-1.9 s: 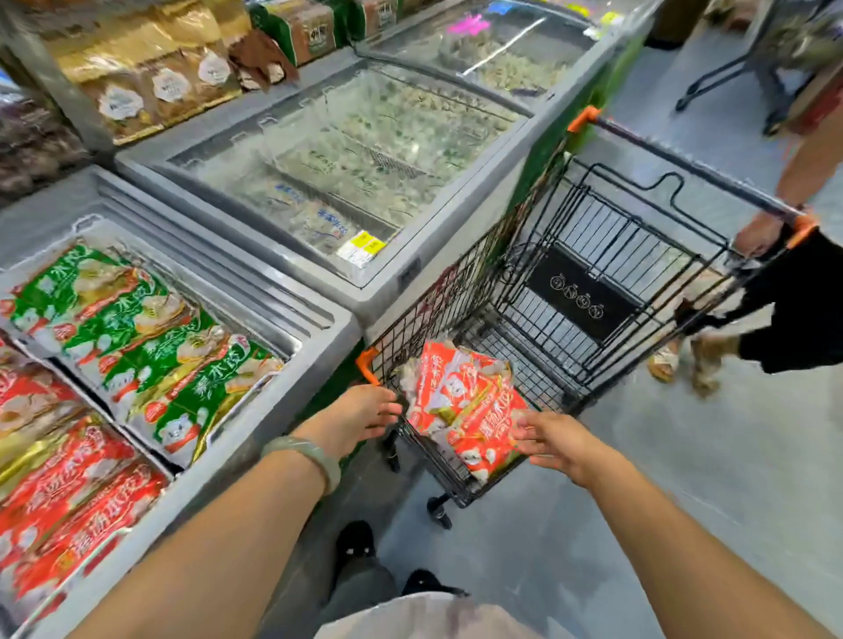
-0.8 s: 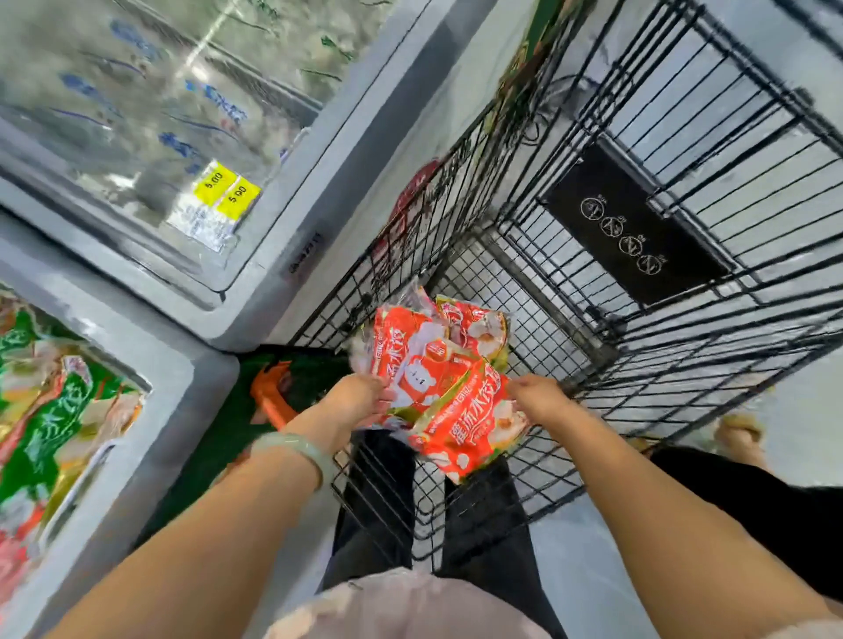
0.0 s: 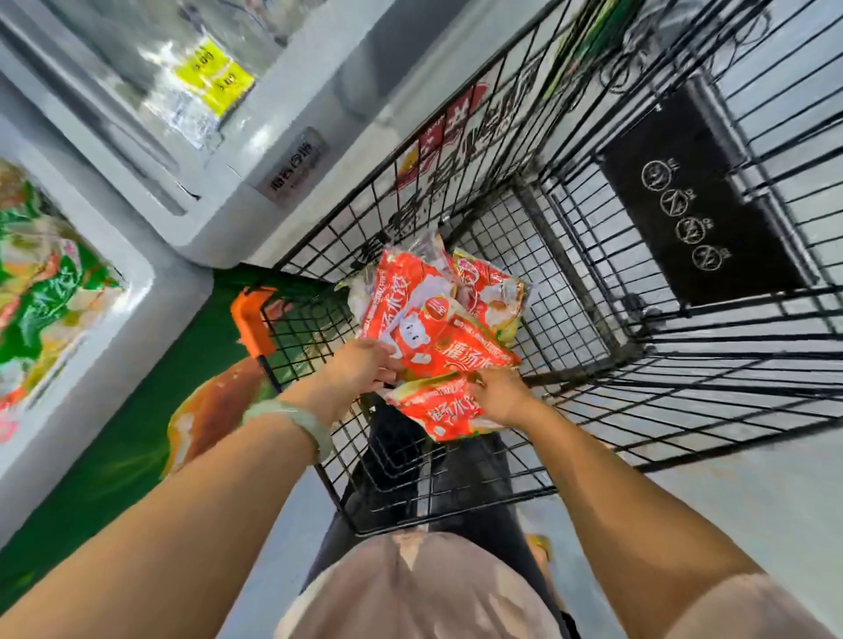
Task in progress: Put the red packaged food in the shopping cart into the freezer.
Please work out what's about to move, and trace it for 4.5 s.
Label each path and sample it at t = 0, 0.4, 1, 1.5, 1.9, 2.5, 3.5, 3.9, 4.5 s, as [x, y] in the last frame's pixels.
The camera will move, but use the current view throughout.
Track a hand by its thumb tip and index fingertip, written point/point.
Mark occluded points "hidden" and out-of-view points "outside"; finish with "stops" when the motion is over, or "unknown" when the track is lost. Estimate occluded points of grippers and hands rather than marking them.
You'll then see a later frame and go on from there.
red dumpling bag: [445, 406] [451, 395] [259, 439] outside outside outside outside outside outside
left hand: [387, 357]/[397, 357] [311, 367]/[331, 361] [133, 455]/[119, 485] outside outside outside outside outside outside
right hand: [465, 384]/[469, 381] [456, 362]/[454, 358] [223, 395]/[235, 417] outside outside outside outside outside outside

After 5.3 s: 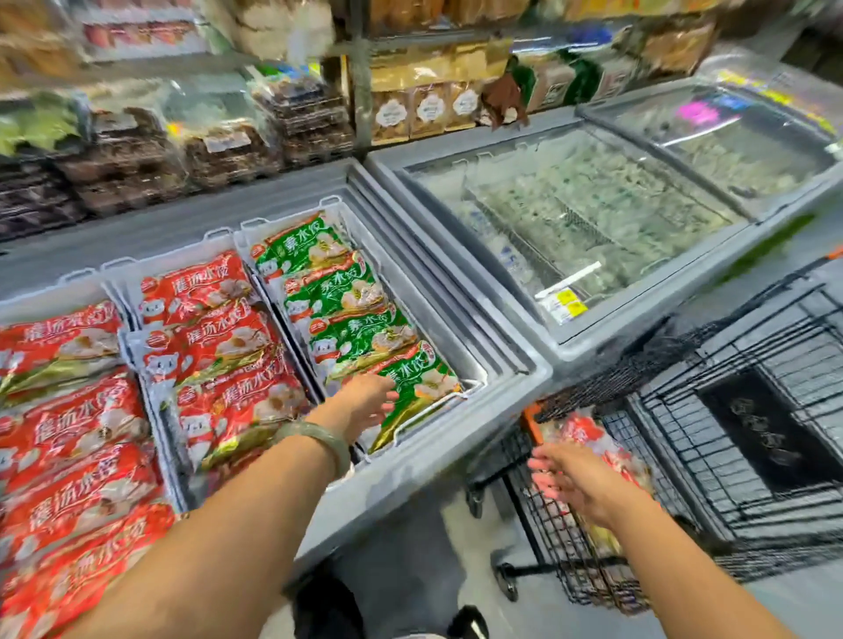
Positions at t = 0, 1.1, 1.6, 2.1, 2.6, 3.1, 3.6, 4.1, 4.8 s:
red dumpling bag: [613, 468] [613, 468] [625, 486] [608, 500] [642, 484] [688, 470] [655, 486] [437, 456] [229, 429]
left hand: [395, 388]/[405, 390] [618, 445]/[623, 455] [597, 441]/[587, 447] [604, 459]/[587, 461] [656, 461]/[668, 470] [715, 438]/[738, 453] [655, 455]/[674, 470] [375, 461]/[397, 458] [121, 458]/[135, 460]
right hand: [548, 456]/[541, 457] [694, 517]/[685, 519] [655, 502]/[651, 497] [635, 514]/[626, 517] [674, 511]/[671, 504] [772, 496]/[742, 501] [739, 484]/[698, 493] [512, 432]/[490, 436] [305, 379]/[296, 398]

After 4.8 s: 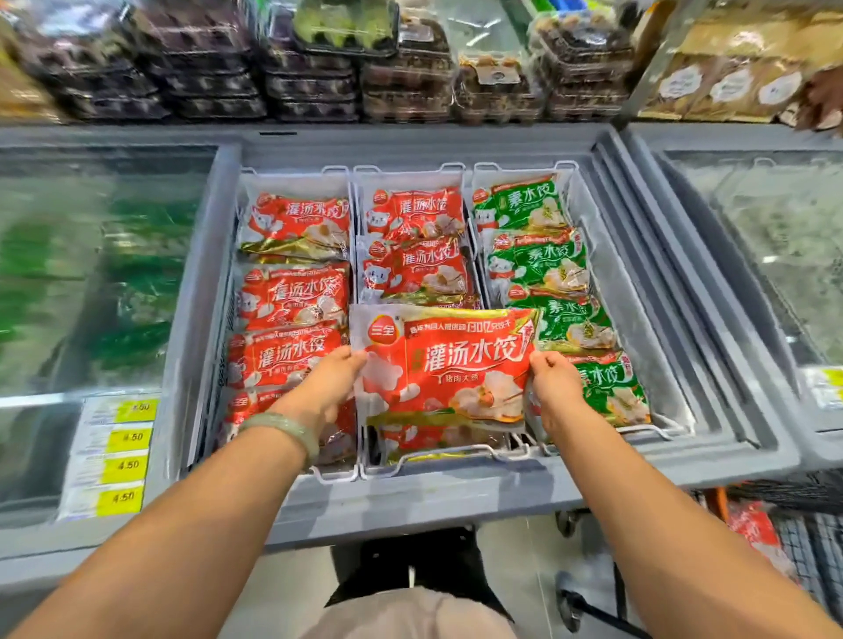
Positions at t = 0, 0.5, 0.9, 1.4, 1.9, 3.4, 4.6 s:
red dumpling bag: [444, 366] [435, 381] [437, 409] stops
red dumpling bag: [660, 523] [660, 523] [660, 523] [660, 523] [660, 523] [660, 523] [661, 550]
left hand: [368, 354]/[376, 361] [367, 377]/[373, 384] [373, 417]/[377, 423] [372, 402]/[382, 404] [418, 390]/[429, 396] outside [755, 544]/[750, 555]
right hand: [534, 353]/[522, 368] [502, 363]/[495, 371] [498, 403]/[491, 402] [502, 401]/[494, 405] [591, 465]/[585, 465] outside [781, 577]/[778, 564]

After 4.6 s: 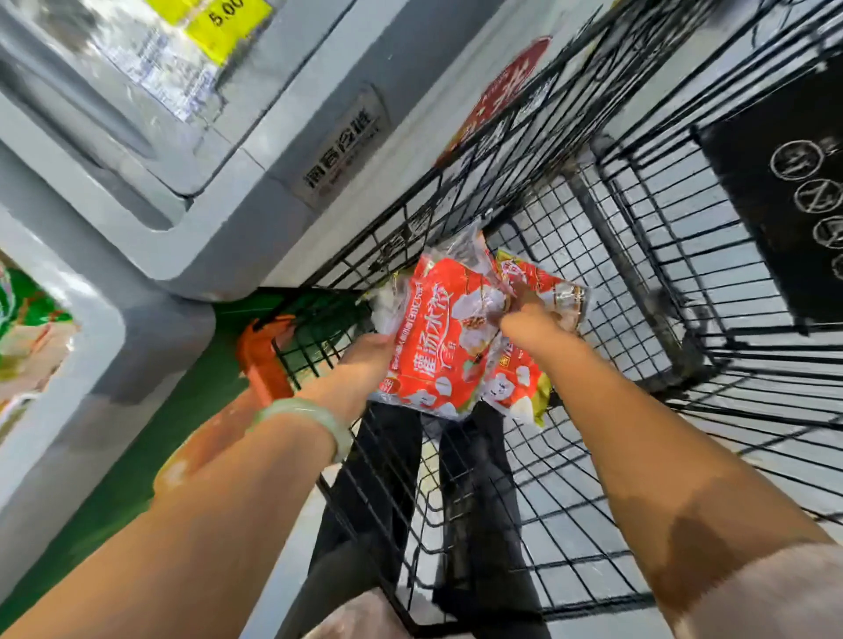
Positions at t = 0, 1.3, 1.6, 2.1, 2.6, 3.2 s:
red dumpling bag: [441, 332] outside outside outside outside outside
left hand: [408, 338]/[415, 350] outside/[173, 589] outside outside outside outside
right hand: [492, 324]/[505, 294] [299, 597]/[272, 607] outside outside outside outside

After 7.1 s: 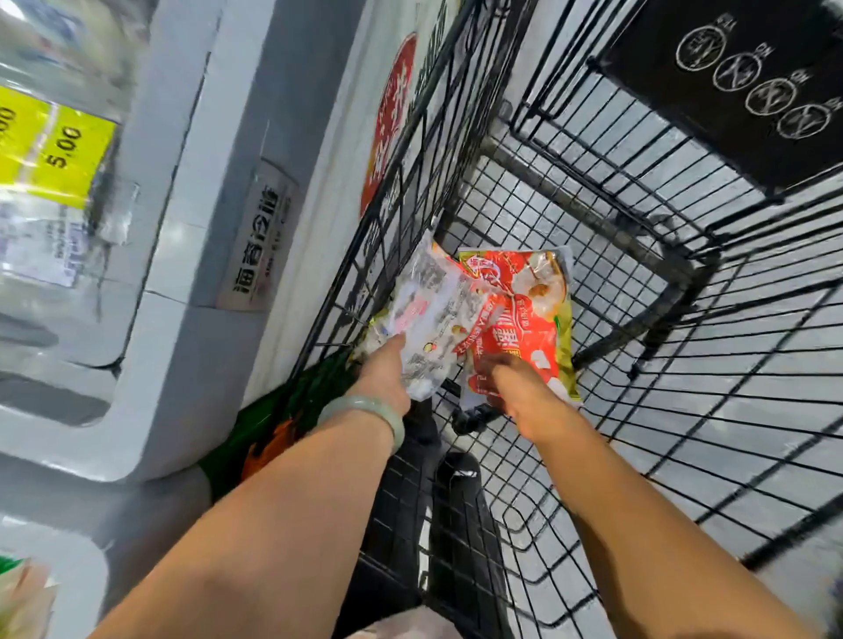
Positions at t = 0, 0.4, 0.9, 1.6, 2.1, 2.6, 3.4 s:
red dumpling bag: [428, 316] [429, 321] [470, 395] outside hidden outside outside
left hand: [407, 331]/[403, 353] [419, 329]/[398, 355] [472, 362]/[454, 379] unknown
right hand: [483, 373]/[474, 364] [482, 384]/[475, 373] [471, 506]/[500, 375] outside unknown

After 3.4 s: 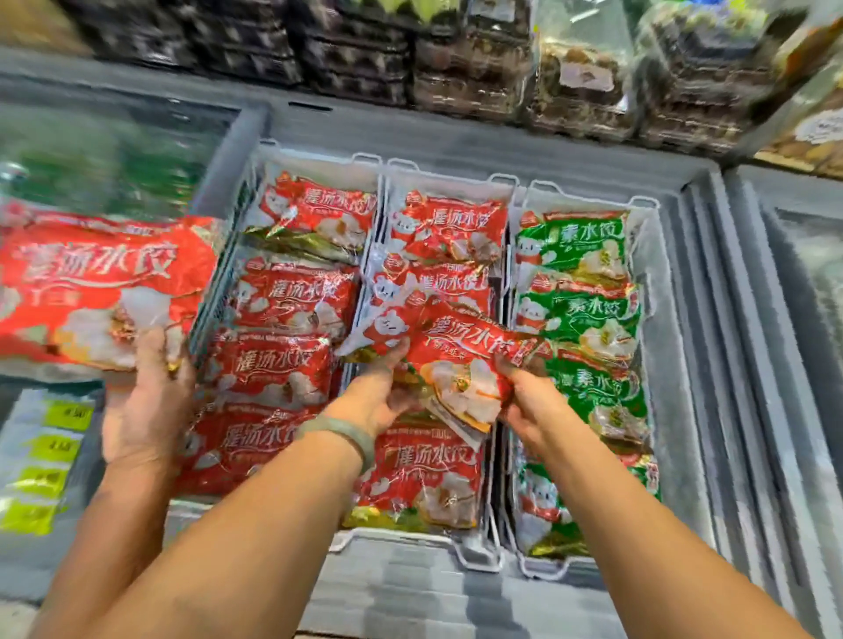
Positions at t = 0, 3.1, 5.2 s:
red dumpling bag: [448, 358] [444, 397] hidden
left hand: [412, 342]/[414, 359] [507, 448]/[515, 460] outside
right hand: [490, 359]/[497, 356] [598, 491]/[592, 481] outside

